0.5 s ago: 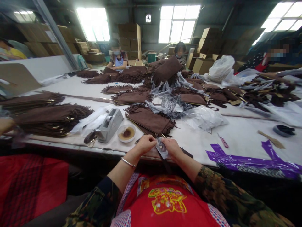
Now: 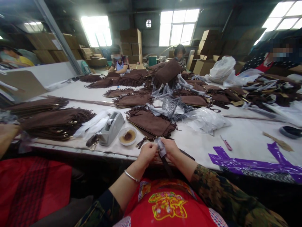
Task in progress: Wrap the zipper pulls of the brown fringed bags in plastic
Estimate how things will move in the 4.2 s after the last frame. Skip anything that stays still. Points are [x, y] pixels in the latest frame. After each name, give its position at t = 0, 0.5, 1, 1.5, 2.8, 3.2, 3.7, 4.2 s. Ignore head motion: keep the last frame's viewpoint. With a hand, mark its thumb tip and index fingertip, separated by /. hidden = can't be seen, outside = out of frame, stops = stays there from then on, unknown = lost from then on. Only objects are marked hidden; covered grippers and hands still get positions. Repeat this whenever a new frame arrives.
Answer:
brown wrist strap with clasp: [166, 165] [165, 165] [163, 162] stops
small clear plastic wrap: [161, 148] [159, 149] [155, 142] [157, 141] [155, 139] hidden hidden hidden
left hand: [158, 144]/[157, 149] [156, 142]/[155, 146] [153, 137]/[153, 142] [155, 136]/[155, 141] [156, 138]/[156, 141] [156, 140]/[155, 142] [157, 138]/[157, 143] [157, 141]/[157, 145]

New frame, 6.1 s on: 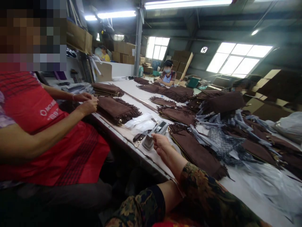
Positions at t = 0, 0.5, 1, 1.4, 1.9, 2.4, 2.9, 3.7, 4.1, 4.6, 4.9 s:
brown wrist strap with clasp: hidden hidden [208, 209] [206, 207] [206, 207] [206, 207] [206, 205] [208, 206] [210, 218] [213, 222] [215, 218]
small clear plastic wrap: hidden hidden [208, 178] [210, 178] [209, 178] [210, 179] [211, 180] [213, 180] [215, 184] [214, 183] [216, 187]

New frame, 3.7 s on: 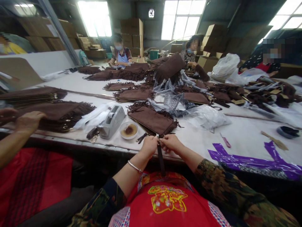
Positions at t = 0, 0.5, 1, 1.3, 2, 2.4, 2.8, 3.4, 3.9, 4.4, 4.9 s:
brown wrist strap with clasp: [160, 156] [160, 164] [160, 166] [161, 163] [160, 158] [160, 158] [161, 161] [158, 148] [157, 152] [161, 158] [158, 141]
brown wrist strap with clasp: [185, 151] [185, 151] [185, 151] [185, 151] [176, 147] [170, 146] [168, 155] [160, 145] [160, 150] [163, 153] [166, 155]
small clear plastic wrap: [158, 138] [157, 140] [155, 139] [156, 142] [158, 142] [158, 142] [157, 137] [156, 129] [156, 129] [159, 136] [156, 140]
small clear plastic wrap: hidden hidden hidden hidden hidden hidden hidden [179, 105] [180, 105] [170, 138] [170, 139]
left hand: [157, 137]/[158, 142] [159, 139]/[160, 144] [157, 136]/[157, 139] [156, 138]/[158, 142] [154, 123]/[151, 126] [150, 122]/[148, 121] [165, 136]/[166, 140] [164, 134]/[163, 138] [164, 136]/[163, 138] [171, 140]/[170, 141] [173, 143]/[172, 145]

